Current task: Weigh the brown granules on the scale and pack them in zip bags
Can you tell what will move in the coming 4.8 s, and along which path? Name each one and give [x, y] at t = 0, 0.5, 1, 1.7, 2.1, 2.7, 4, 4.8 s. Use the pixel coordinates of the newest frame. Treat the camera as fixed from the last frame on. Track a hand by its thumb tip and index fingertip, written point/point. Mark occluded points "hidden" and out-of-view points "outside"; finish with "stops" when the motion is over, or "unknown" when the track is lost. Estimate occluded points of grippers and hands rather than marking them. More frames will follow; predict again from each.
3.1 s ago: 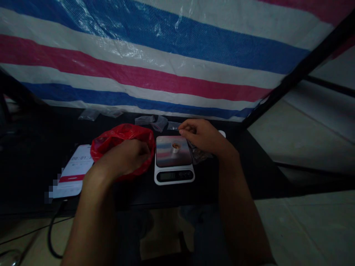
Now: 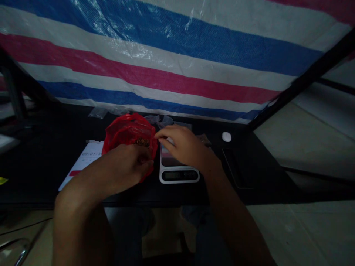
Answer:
red plastic bag of brown granules: [130, 144] [129, 153] [130, 151] stops
left hand: [149, 163]/[148, 170] [139, 150]/[147, 151] unknown
right hand: [162, 139]/[155, 141] [148, 157]/[146, 159] [141, 160]/[139, 156] [146, 148]/[143, 150] [172, 135]/[167, 135] [180, 140]/[176, 141] [184, 141]/[179, 139] [191, 140]/[187, 141]

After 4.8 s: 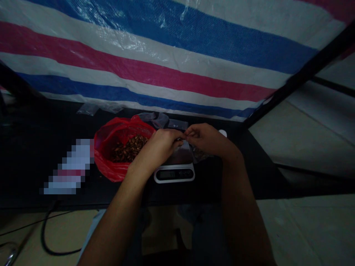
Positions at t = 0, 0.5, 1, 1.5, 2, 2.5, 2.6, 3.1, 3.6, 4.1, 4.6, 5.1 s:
left hand: [181, 142]/[186, 142] [180, 142]/[187, 140] [174, 140]/[187, 138] [177, 138]/[185, 137] [175, 137]/[182, 136] [166, 136]/[172, 133] [162, 138]/[168, 136] [164, 137]/[168, 138] [178, 139]/[184, 137] [159, 137]/[165, 136] [162, 136]/[165, 135] [170, 136]/[174, 128]
right hand: [186, 139]/[183, 139] [184, 141]/[181, 142] [184, 143]/[180, 145] [182, 140]/[178, 143] [189, 147]/[185, 151] [184, 137]/[179, 138] [184, 138]/[179, 139] [185, 138]/[180, 139] [183, 138]/[180, 139] [179, 143]/[176, 144] [181, 139]/[176, 138] [179, 137]/[175, 137]

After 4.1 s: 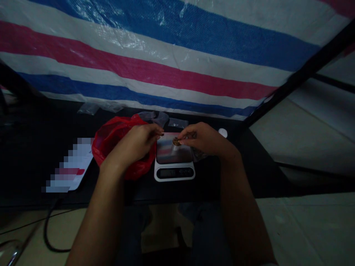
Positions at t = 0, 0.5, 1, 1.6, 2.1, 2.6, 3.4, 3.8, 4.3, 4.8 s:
left hand: [159, 136]/[165, 134] [162, 135]/[165, 134] [171, 135]/[174, 127] [174, 135]/[177, 129] [155, 148]/[159, 148] [149, 149]/[153, 150] [172, 138]/[176, 138] [172, 140]/[178, 137] [167, 133]/[172, 128] [166, 131]/[169, 127]
right hand: [179, 142]/[176, 142] [181, 138]/[177, 137] [179, 136]/[175, 136] [178, 137]/[175, 136] [183, 135]/[177, 134] [182, 134]/[178, 133] [192, 132]/[189, 131] [195, 131]/[191, 130] [193, 126]/[187, 124] unknown

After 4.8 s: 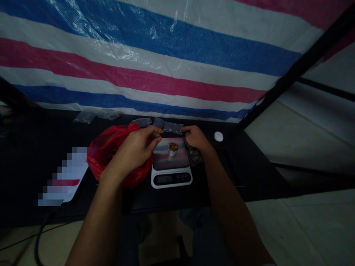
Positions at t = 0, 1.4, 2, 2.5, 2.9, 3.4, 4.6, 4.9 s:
small clear plastic cup: [172, 149] [173, 148] [175, 140] [174, 130] [175, 148] stops
small clear zip bag: [174, 129] [163, 148] [163, 146] [163, 142] [157, 135] [157, 136] [202, 152] [200, 158]
zip bag of brown granules: [196, 156] [196, 156] [196, 156] [196, 156] [196, 156] [197, 147] [195, 139] [195, 139]
zip bag of brown granules: hidden hidden hidden hidden hidden [190, 137] [189, 129] [189, 129]
left hand: [162, 137]/[164, 133] [169, 156]/[166, 134] [175, 154]/[169, 129] [174, 150]/[169, 122] [168, 140]/[161, 119] [168, 141]/[161, 120] [133, 156]/[137, 153] [141, 162]/[147, 154]

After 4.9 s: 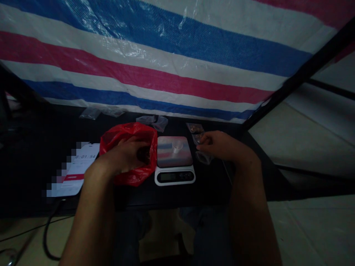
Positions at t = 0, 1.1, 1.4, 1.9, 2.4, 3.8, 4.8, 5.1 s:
left hand: [145, 159]/[151, 151] [153, 141]/[156, 141] [174, 138]/[178, 137] [178, 142]/[185, 145] [179, 144]/[186, 148] [170, 151]/[177, 150] [180, 144]/[182, 144] [159, 130]/[164, 125]
right hand: [198, 148]/[200, 147] [193, 137]/[194, 138] [193, 137]/[193, 139] [192, 137]/[193, 139] [189, 156]/[190, 156] [184, 137]/[179, 139] [186, 138]/[182, 138] [183, 137]/[179, 138]

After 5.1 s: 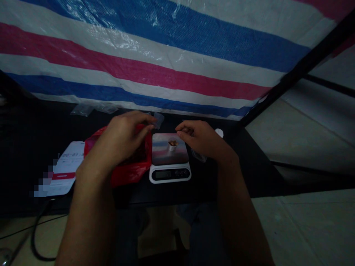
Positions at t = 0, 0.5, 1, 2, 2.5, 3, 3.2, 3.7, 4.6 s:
red plastic bag of brown granules: [119, 154] [120, 155] [120, 154] [111, 148] [110, 155] stops
left hand: [153, 126]/[158, 121] [129, 130]/[134, 128] [125, 126]/[132, 123] [120, 134]/[126, 132] unknown
right hand: [179, 134]/[174, 135] [179, 143]/[177, 146] [157, 152]/[150, 149] [130, 157]/[123, 158] [121, 161]/[127, 152] [121, 160]/[121, 154] [121, 159]/[120, 155] [129, 152]/[127, 158] [147, 134]/[141, 133]

